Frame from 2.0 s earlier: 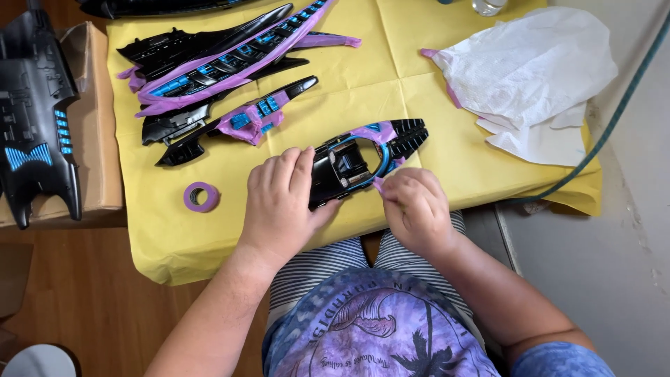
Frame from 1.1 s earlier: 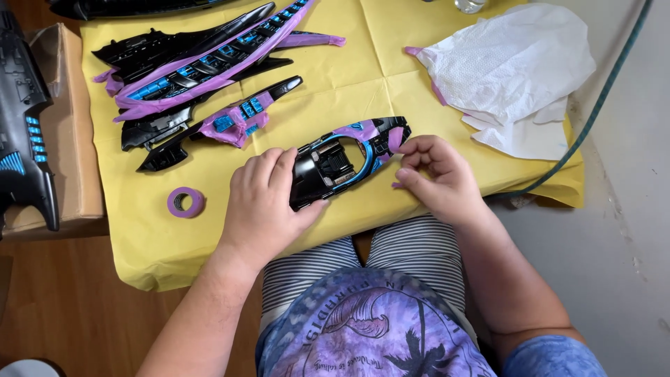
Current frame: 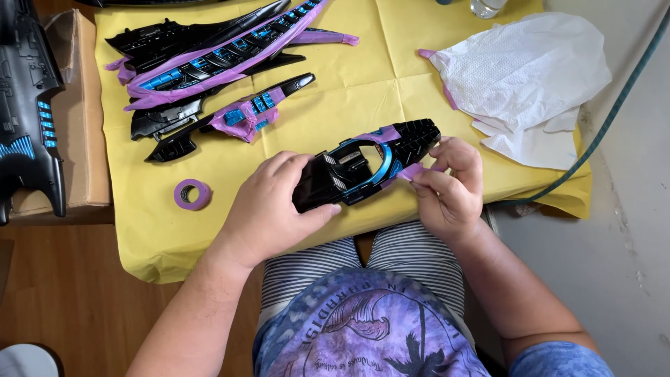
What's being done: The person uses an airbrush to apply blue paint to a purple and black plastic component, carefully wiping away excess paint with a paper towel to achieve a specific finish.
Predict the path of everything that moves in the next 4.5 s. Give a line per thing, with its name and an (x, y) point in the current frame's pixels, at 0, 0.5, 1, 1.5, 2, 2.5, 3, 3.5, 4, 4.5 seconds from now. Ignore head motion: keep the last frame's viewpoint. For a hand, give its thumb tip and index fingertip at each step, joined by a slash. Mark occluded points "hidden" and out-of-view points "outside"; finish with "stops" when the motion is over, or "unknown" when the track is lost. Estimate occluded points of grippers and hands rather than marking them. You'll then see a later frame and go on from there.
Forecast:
black model cockpit hull with blue trim: (354, 171) (352, 164) (340, 165) (336, 168) (332, 173) (335, 176) (338, 178) (336, 172) (344, 179) (354, 133)
purple masking tape scrap: (410, 173) (396, 195) (474, 183) (488, 103) (425, 27) (421, 26) (419, 24) (433, 28) stops
purple masking tape piece: (388, 133) (387, 123) (373, 125) (373, 135) (367, 138) (376, 144) (383, 149) (376, 137) (416, 170) (434, 195)
curved purple masking tape strip: (371, 137) (369, 129) (352, 131) (355, 137) (349, 140) (355, 144) (361, 148) (355, 139) (390, 154) (431, 174)
left hand: (333, 209)/(312, 158) (336, 204)/(316, 159) (326, 206)/(303, 155) (327, 202)/(295, 156) (323, 205)/(292, 156) (324, 208)/(295, 159) (324, 206)/(299, 163) (321, 208)/(289, 156) (319, 207)/(325, 146) (325, 211)/(300, 139)
right hand: (412, 176)/(416, 176) (392, 202)/(395, 208) (473, 187)/(478, 187) (493, 100)/(507, 117) (452, 27)/(443, 34) (440, 20)/(453, 19) (439, 18)/(424, 13) (466, 33)/(457, 28) (459, 192)/(400, 166) (459, 217)/(402, 187)

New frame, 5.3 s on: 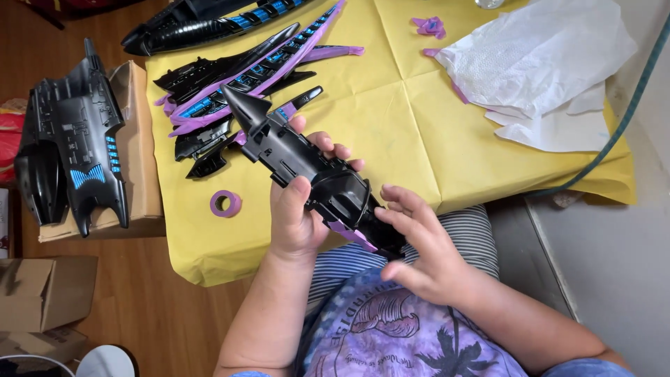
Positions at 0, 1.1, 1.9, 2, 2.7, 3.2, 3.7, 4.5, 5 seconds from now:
black model cockpit hull with blue trim: (314, 176) (329, 179) (337, 171) (332, 168) (315, 157) (259, 158) (233, 181) (275, 122) (340, 102)
short purple masking tape strip: hidden (372, 229) (379, 232) (378, 233) (379, 232) (375, 242) (419, 41) hidden hidden
purple masking tape piece: (362, 241) hidden hidden hidden (359, 208) (344, 201) (327, 229) (343, 192) (427, 157)
curved purple masking tape strip: (341, 229) hidden hidden hidden hidden hidden hidden (330, 167) (403, 135)
left hand: (303, 180)/(300, 126) (367, 190)/(314, 131) (372, 181)/(318, 131) (366, 175)/(315, 129) (347, 153)/(299, 117) (301, 150)/(227, 123) (257, 176)/(209, 147) (293, 107)/(258, 91) (312, 102)/(308, 83)
right hand: (386, 275)/(377, 211) (384, 231)/(388, 221) (389, 231)/(391, 233) (388, 230)/(389, 232) (388, 226)/(384, 228) (383, 247)/(380, 242) (408, 25)/(415, 48) (407, 102)/(396, 96) (433, 160)/(438, 158)

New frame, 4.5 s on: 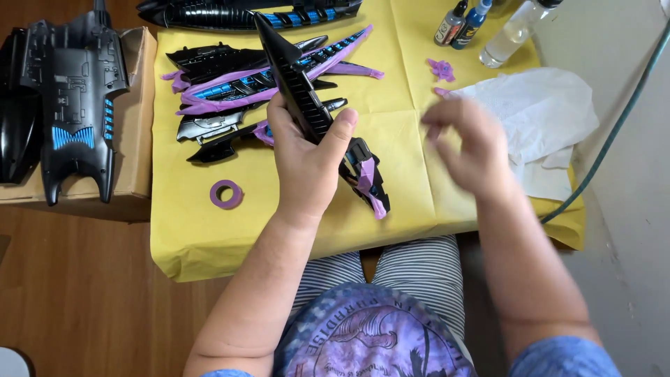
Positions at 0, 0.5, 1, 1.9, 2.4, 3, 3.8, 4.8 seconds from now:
black model cockpit hull with blue trim: (321, 123) (387, 117) (371, 143) (339, 155) (340, 161) (332, 169) (349, 172) (351, 171)
purple masking tape piece: (374, 200) (443, 182) (419, 189) (463, 81) (443, 72) hidden hidden hidden
curved purple masking tape strip: (365, 175) (438, 158) (422, 173) (396, 181) (380, 184) (377, 221) (385, 232) (383, 232)
left hand: (347, 113)/(309, 90) (367, 111)/(358, 94) (348, 119)/(378, 90) (320, 143)/(344, 108) (295, 113)/(346, 98) (290, 160)/(348, 142) (317, 174)/(381, 148) (322, 167)/(384, 145)
right hand: (436, 130)/(426, 122) (448, 185)/(453, 184) (430, 186)/(435, 185) (467, 82)/(477, 92) (457, 77)/(458, 78) (399, 205)/(389, 193) (393, 218)/(389, 214) (393, 215)/(388, 211)

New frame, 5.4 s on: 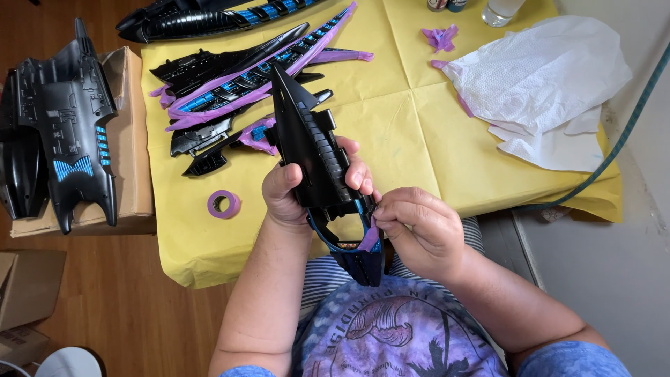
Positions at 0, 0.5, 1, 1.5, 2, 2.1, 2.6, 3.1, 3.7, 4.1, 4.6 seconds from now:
black model cockpit hull with blue trim: (325, 176) (326, 178) (319, 176) (253, 163) (276, 197) (281, 196) (302, 182) (298, 190) (324, 151) (322, 138) (318, 94)
curved purple masking tape strip: (370, 236) (370, 239) (370, 233) (384, 145) (398, 62) (386, 158) (345, 211) (401, 239) (444, 37) (446, 39) hidden
left hand: (296, 178)/(360, 147) (300, 182)/(364, 153) (291, 176)/(351, 141) (218, 166)/(266, 115) (226, 186)/(277, 157) (232, 187)/(289, 165) (269, 186)/(327, 152) (255, 186)/(307, 160) (284, 106)/(323, 82) (273, 79)/(315, 71) (275, 26)/(312, 26)
right hand: (376, 213)/(375, 213) (381, 220)/(385, 211) (395, 218)/(388, 225) (451, 131)/(451, 136) (408, 69)/(419, 77) (400, 163)/(403, 164) (349, 212)/(362, 211) (398, 237)/(412, 241) (446, 60)/(442, 53) (455, 46)/(473, 37) (369, 135)/(370, 54)

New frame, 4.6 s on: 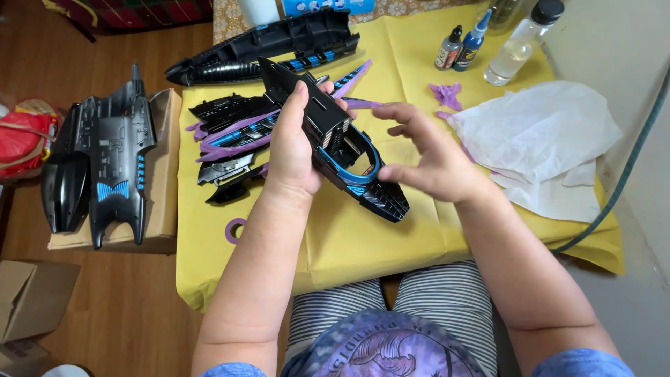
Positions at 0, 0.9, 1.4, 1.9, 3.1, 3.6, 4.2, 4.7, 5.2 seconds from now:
black model cockpit hull with blue trim: (334, 139) (347, 67) (358, 67) (364, 64) (368, 56) (375, 60) (367, 54) (351, 43) (353, 42)
left hand: (301, 85)/(332, 85) (301, 1)/(365, 11) (308, 5)/(364, 8) (327, 47)/(372, 32) (327, 51)/(409, 65) (333, 64)/(412, 88) (326, 56)/(391, 50) (332, 67)/(353, 44) (375, 84)/(343, 38)
right hand: (377, 177)/(380, 109) (383, 157)/(362, 153) (402, 151)/(380, 147) (418, 143)/(385, 135) (390, 161)/(378, 147) (382, 164)/(372, 157) (398, 133)/(376, 131) (412, 109)/(384, 116) (422, 100)/(400, 103)

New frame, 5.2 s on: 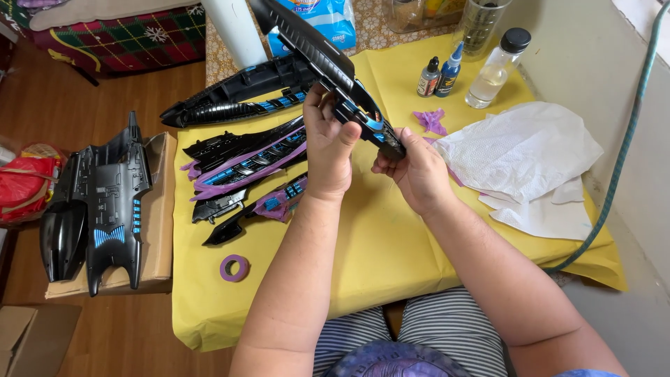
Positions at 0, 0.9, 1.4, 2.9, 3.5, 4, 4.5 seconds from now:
black model cockpit hull with blue trim: (335, 84) (337, 102) (352, 113) (427, 166) (418, 155) (409, 148) (278, 29)
left hand: (357, 124)/(325, 81) (315, 115)/(344, 86) (312, 112)/(378, 120) (396, 162)/(416, 157) (393, 211)/(359, 154) (387, 195)/(368, 133) (261, 81)/(253, 36)
right hand: (407, 131)/(386, 135) (448, 125)/(399, 121) (442, 125)/(395, 123) (497, 113)/(452, 88) (482, 112)/(453, 98) (490, 117)/(454, 93) (469, 116)/(434, 96)

